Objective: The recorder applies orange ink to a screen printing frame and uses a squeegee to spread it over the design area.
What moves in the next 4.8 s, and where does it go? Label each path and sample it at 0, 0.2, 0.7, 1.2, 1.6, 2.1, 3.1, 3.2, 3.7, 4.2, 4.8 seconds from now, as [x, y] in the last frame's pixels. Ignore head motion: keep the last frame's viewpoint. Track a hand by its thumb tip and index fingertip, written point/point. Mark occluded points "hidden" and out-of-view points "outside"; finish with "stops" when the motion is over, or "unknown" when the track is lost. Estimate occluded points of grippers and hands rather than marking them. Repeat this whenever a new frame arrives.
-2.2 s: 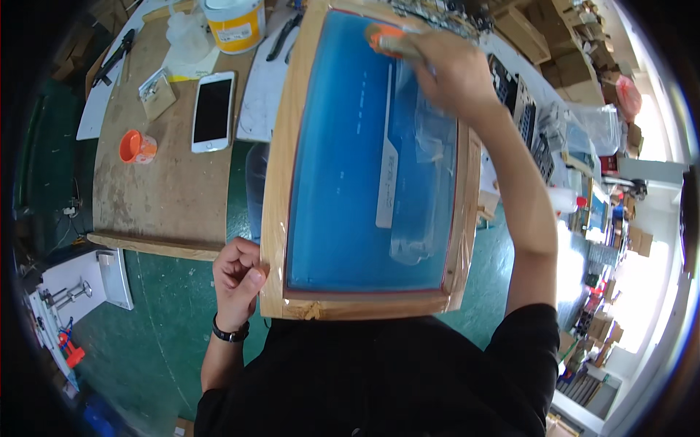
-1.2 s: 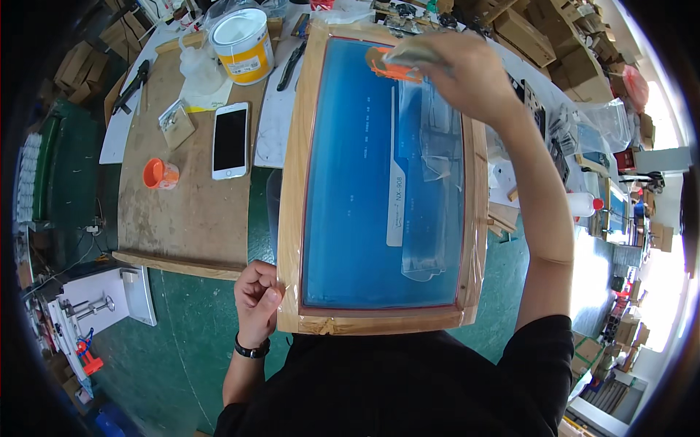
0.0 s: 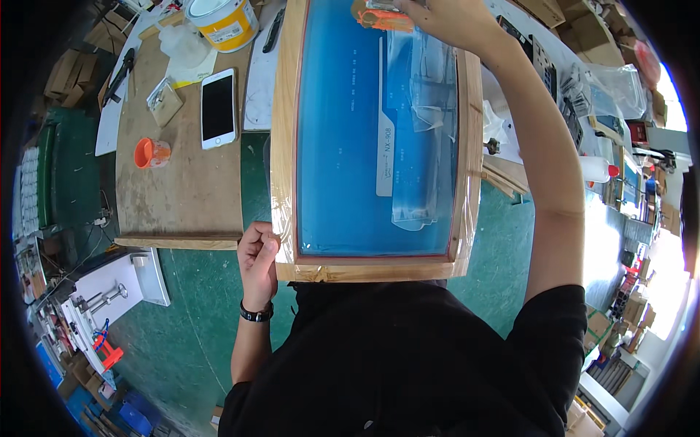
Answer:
wooden screen printing frame with blue mesh: [377, 131] [376, 131] [377, 133] [375, 140] [377, 141] [376, 135] [524, 2] [503, 63] outside outside [445, 183]
small wooden squeegee: [387, 10] [388, 8] [390, 9] [380, 19] [381, 9] [389, 3] outside stops
black control faceplate: hidden hidden hidden hidden hidden hidden [483, 239] [483, 239] [491, 181] [475, 164] [421, 206]
left hand: [273, 240]/[276, 234] [273, 240]/[276, 234] [272, 239]/[276, 232] [269, 254]/[271, 244] stops
right hand: [414, 16]/[417, 13] [405, 12]/[406, 8] [412, 17]/[408, 11] [416, 23]/[405, 8] [415, 16]/outside outside [565, 36]/[566, 20] [571, 42]/[564, 26] [458, 137]/[464, 103] [449, 137]/[452, 104] [454, 143]/[457, 109]

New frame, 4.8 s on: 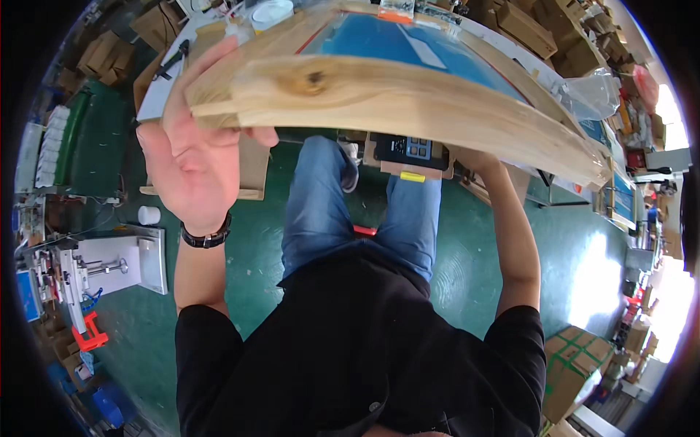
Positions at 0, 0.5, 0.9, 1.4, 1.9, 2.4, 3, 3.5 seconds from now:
wooden screen printing frame with blue mesh: [399, 71] [389, 91] [383, 112] [377, 113] [378, 116] [377, 124] [377, 113] [375, 119]
small wooden squeegee: [397, 9] [397, 9] [397, 9] [385, 23] [388, 39] [386, 180] [386, 25] [381, 57]
left hand: [127, 131]/[225, 51] [146, 161]/[238, 82] [241, 176]/[279, 148] [294, 198]/[294, 170] [294, 198]/[294, 170] [292, 199]/[291, 170] [299, 203]/[297, 179] [290, 194]/[293, 176]
right hand: [443, 137]/[445, 112] [530, 129]/[520, 103] [503, 56]/[500, 43] [401, 23]/[400, 11] [409, 51]/[405, 39] [415, 193]/[400, 171] [408, 35]/[403, 22] [408, 72]/[398, 58]

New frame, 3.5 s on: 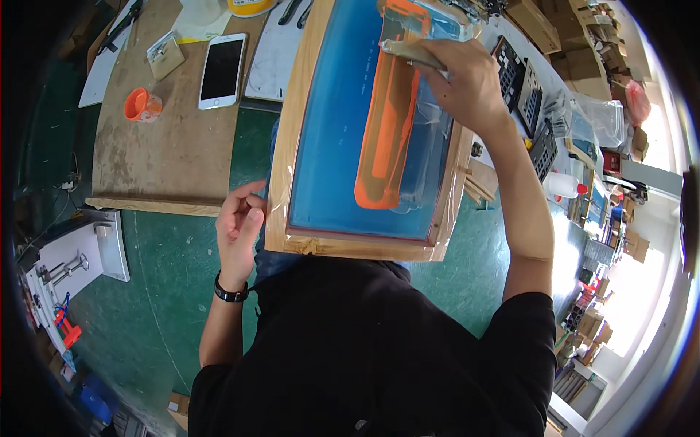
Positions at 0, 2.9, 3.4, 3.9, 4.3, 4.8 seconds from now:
wooden screen printing frame with blue mesh: [372, 118] hidden hidden outside hidden hidden
black control faceplate: hidden [413, 110] [419, 113] [389, 159] [539, 189] [540, 135]
right hand: [427, 67]/[419, 46] [444, 153]/[451, 123] [454, 157]/[463, 124] [429, 215]/[446, 179] [519, 231]/[537, 218] [532, 172]/[545, 161]

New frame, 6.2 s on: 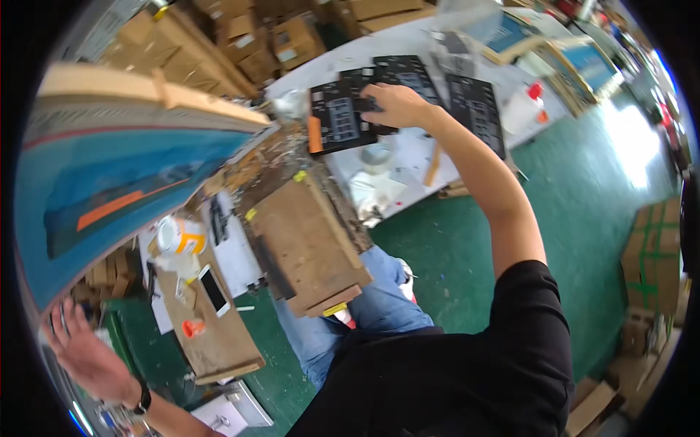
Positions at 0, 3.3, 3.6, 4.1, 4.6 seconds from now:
wooden screen printing frame with blue mesh: [126, 191] hidden [176, 362] [270, 283] [271, 281]
small wooden squeegee: hidden hidden [128, 333] [157, 296] [163, 293]
black control faceplate: [341, 116] [325, 119] stops
right hand: [373, 118]/[370, 98] [364, 213]/[345, 179] [333, 74]/[329, 54] [234, 168]/[220, 155] [242, 172]/[239, 162]

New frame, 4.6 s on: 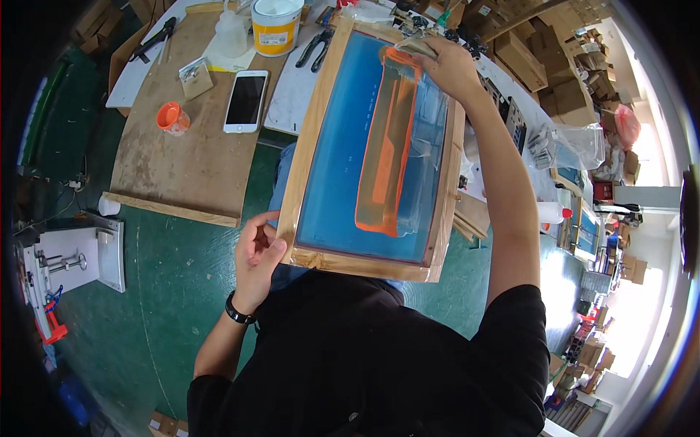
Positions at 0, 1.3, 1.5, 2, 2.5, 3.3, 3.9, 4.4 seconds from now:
wooden screen printing frame with blue mesh: [374, 151] [372, 148] [369, 152] [372, 157] [384, 153] [533, 58] [502, 14] outside
small wooden squeegee: [413, 50] [404, 66] [393, 96] [380, 234] [465, 75] hidden hidden hidden
left hand: [283, 242]/[280, 213] [268, 236]/[268, 214] [263, 229]/[269, 210] [262, 226]/[270, 207] [249, 230]/[266, 206] unknown
right hand: [424, 57]/[425, 48] [420, 74]/[419, 66] [415, 104]/[412, 92] [394, 233]/[386, 220] [429, 68]/[428, 55] [457, 180]/[458, 162] [432, 181]/[438, 163] [443, 190]/[453, 168]

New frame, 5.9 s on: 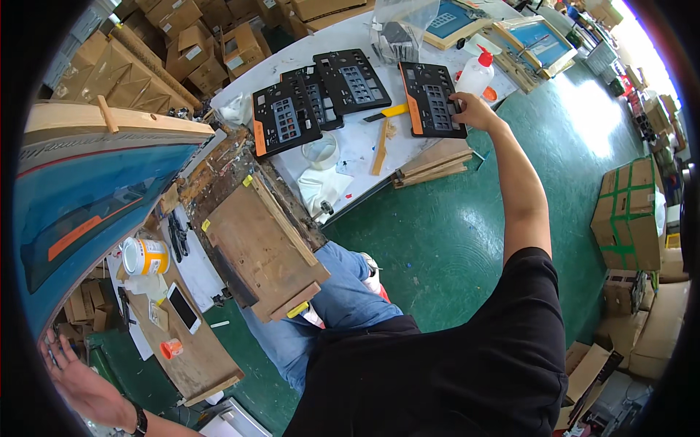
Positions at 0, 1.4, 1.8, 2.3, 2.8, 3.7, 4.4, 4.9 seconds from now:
wooden screen printing frame with blue mesh: hidden [75, 200] [106, 266] hidden hidden [232, 288] [243, 283] [248, 282]
small wooden squeegee: hidden hidden hidden hidden hidden [178, 184] [225, 259] [280, 339]
black control faceplate: [352, 81] [331, 101] [245, 256] [255, 254] [251, 259] hidden hidden hidden
right hand: [458, 118]/[452, 101] [382, 150]/[372, 116] [308, 281]/[288, 250] [317, 280]/[301, 246] [304, 264]/[276, 234] [185, 180]/[172, 172] [236, 256]/[222, 253] [287, 328]/[270, 329]

